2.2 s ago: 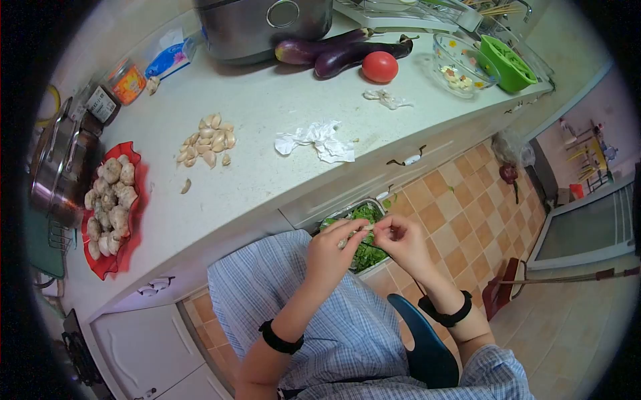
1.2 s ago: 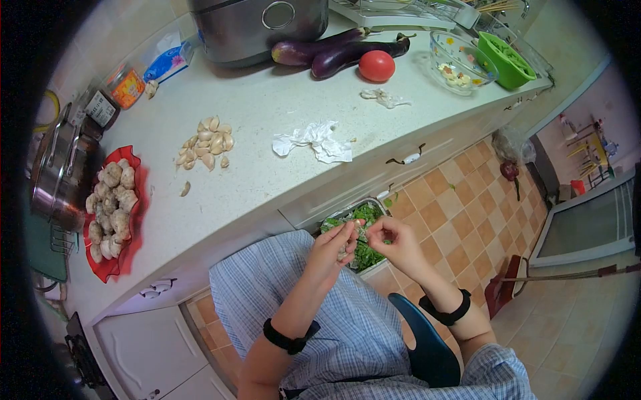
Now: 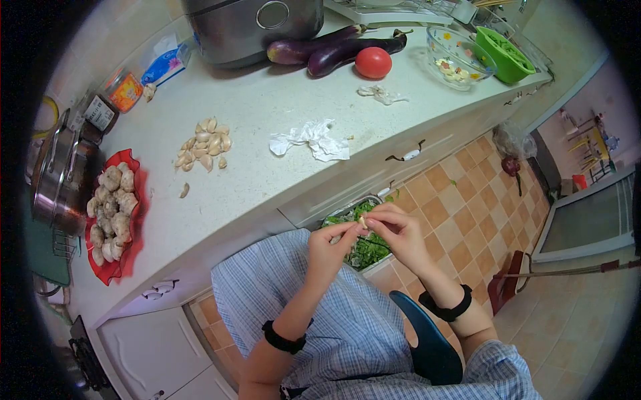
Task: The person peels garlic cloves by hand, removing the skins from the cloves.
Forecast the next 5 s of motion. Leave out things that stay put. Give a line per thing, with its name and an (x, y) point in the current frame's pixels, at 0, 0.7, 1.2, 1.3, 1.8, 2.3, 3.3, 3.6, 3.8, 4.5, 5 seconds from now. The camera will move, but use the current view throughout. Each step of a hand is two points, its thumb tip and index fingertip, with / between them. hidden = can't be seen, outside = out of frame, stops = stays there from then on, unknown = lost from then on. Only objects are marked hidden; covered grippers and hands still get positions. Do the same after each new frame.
right hand: (371, 223)/(366, 216) (371, 225)/(365, 220) (372, 227)/(372, 220) (371, 226)/(373, 220) (376, 230)/(375, 228) (371, 228)/(367, 225) (391, 216)/(387, 206) (375, 228)/(374, 218) (378, 225)/(376, 218) (377, 228)/(377, 207) (391, 220)/(388, 210)

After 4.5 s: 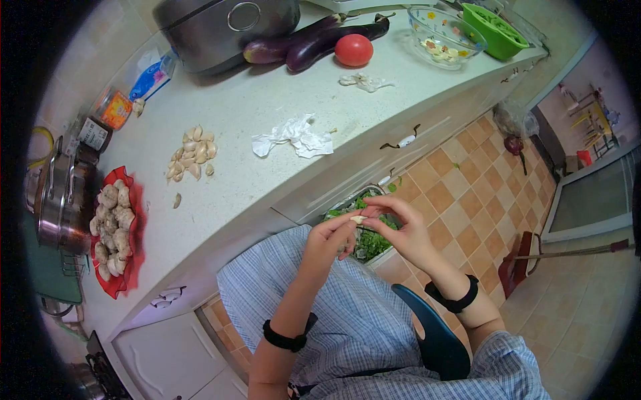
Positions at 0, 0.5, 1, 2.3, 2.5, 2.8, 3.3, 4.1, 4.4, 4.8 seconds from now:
garlic clove: (358, 219) (355, 218) (362, 221) (355, 229) (359, 230) (363, 227) (375, 220) (482, 242) (504, 72) hidden
garlic bulb: (344, 248) (340, 249) (334, 239) hidden hidden hidden (325, 231) (337, 247) (326, 228) (323, 223)
left hand: (352, 224)/(361, 213) (350, 223)/(362, 212) (360, 230)/(361, 213) (347, 233)/(351, 222) (351, 233)/(354, 223) (349, 231)/(355, 223) (331, 230)/(337, 207) (334, 228)/(348, 226) (331, 235)/(332, 210) (325, 227)/(326, 209)
right hand: (369, 222)/(367, 200) (383, 213)/(379, 203) (373, 223)/(369, 213) (359, 242)/(354, 224) (363, 240)/(357, 223) (368, 230)/(357, 225) (375, 217)/(365, 217) (485, 241)/(478, 241) (504, 74)/(502, 75) (410, 104)/(403, 89)

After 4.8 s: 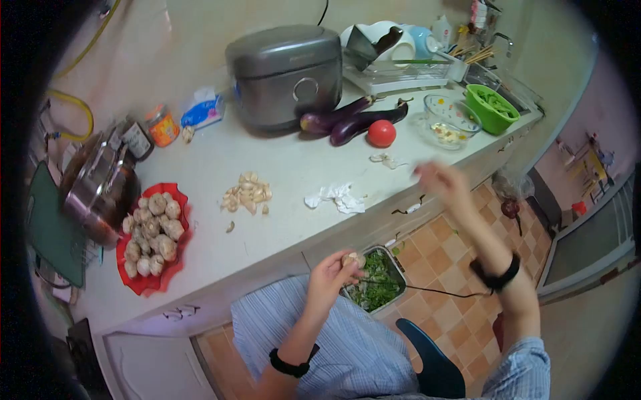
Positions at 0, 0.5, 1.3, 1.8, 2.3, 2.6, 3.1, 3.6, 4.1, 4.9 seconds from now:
garlic bulb: (353, 261) (361, 260) (365, 253) (370, 261) (373, 258) (372, 253) (371, 258) (367, 258) (373, 259) (374, 257)
left hand: (355, 263)/(355, 252) (357, 261)/(360, 251) (367, 262)/(357, 245) (369, 265)/(368, 254) (375, 257)/(374, 248) (372, 250)/(372, 244) (372, 256)/(369, 247) (370, 260)/(366, 253) (378, 260)/(373, 252) (373, 258)/(378, 258)
right hand: (421, 181)/(417, 170) (363, 268)/(359, 251) (375, 255)/(370, 242) (382, 259)/(376, 253) (386, 254)/(378, 249) (388, 247)/(381, 246) (385, 246)/(374, 247) (386, 250)/(378, 246) (386, 250)/(375, 250) (388, 260)/(384, 248)

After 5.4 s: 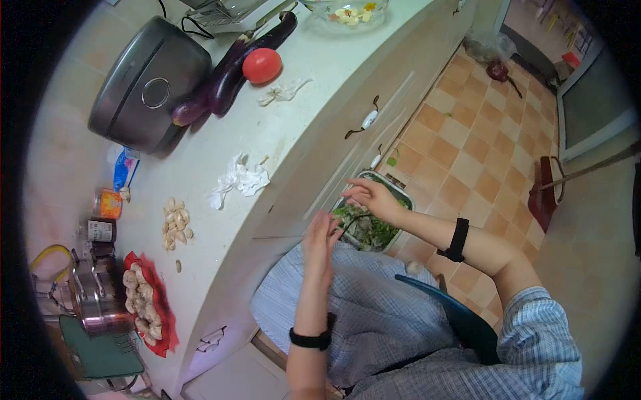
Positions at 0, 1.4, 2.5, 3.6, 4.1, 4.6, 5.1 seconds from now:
left hand: (322, 217)/(326, 211) (294, 260)/(296, 255) (226, 336)/(233, 335) (264, 295)/(273, 296) (353, 247)/(360, 251) (560, 168)/(555, 177) (609, 236)/(604, 241)
right hand: (353, 195)/(349, 194) (428, 185)/(425, 181) (430, 305)/(453, 294) (472, 375)/(474, 375) (457, 353)/(470, 343) (484, 338)/(480, 338) (518, 325)/(508, 329)

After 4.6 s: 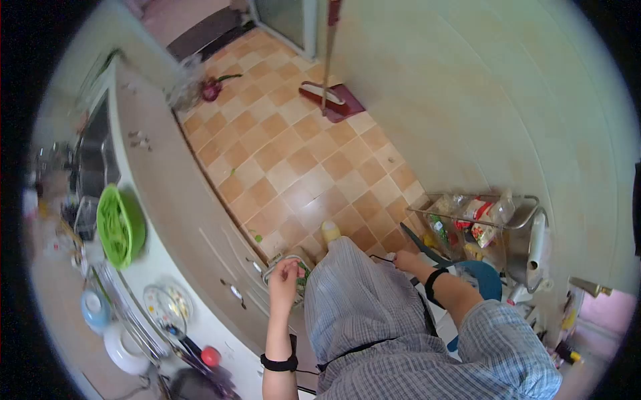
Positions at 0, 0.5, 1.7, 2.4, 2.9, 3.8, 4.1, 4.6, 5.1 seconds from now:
garlic bulb: (391, 161) (391, 161) (391, 161) (394, 161) (392, 162) (338, 328) (299, 359) (276, 376) (267, 366)
left hand: (294, 262)/(299, 261) (375, 162)/(377, 166) (395, 127)/(394, 127) (362, 122)/(362, 123) (394, 145)/(396, 145) (339, 328)/(344, 327) (297, 357)/(302, 357) (274, 382)/(274, 381) (274, 370)/(267, 371)
right hand: (395, 266)/(395, 265) (402, 236)/(402, 240) (387, 183)/(385, 185) (392, 161)/(397, 159) (398, 163)/(395, 162) (339, 339)/(342, 334) (290, 376)/(298, 354) (270, 382)/(279, 371) (266, 378)/(272, 367)

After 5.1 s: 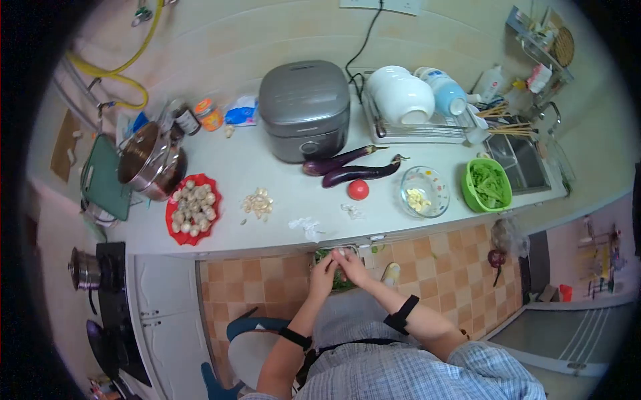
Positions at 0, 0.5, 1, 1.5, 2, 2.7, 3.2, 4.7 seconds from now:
garlic bulb: (338, 254) (339, 255) (323, 271) (321, 271) (326, 274) (334, 273) (336, 268) (332, 283)
left hand: (335, 261)/(334, 250) (338, 256)/(339, 250) (318, 261)/(327, 260) (321, 259)/(333, 259) (323, 263)/(333, 263) (323, 260)/(336, 268) (330, 263)/(337, 266) (324, 278)/(333, 281)
right hand: (335, 252)/(334, 258) (345, 245)/(335, 261) (329, 268)/(328, 257) (326, 267)/(323, 259) (340, 265)/(336, 262) (328, 277)/(325, 261) (334, 273)/(331, 261) (337, 287)/(330, 273)

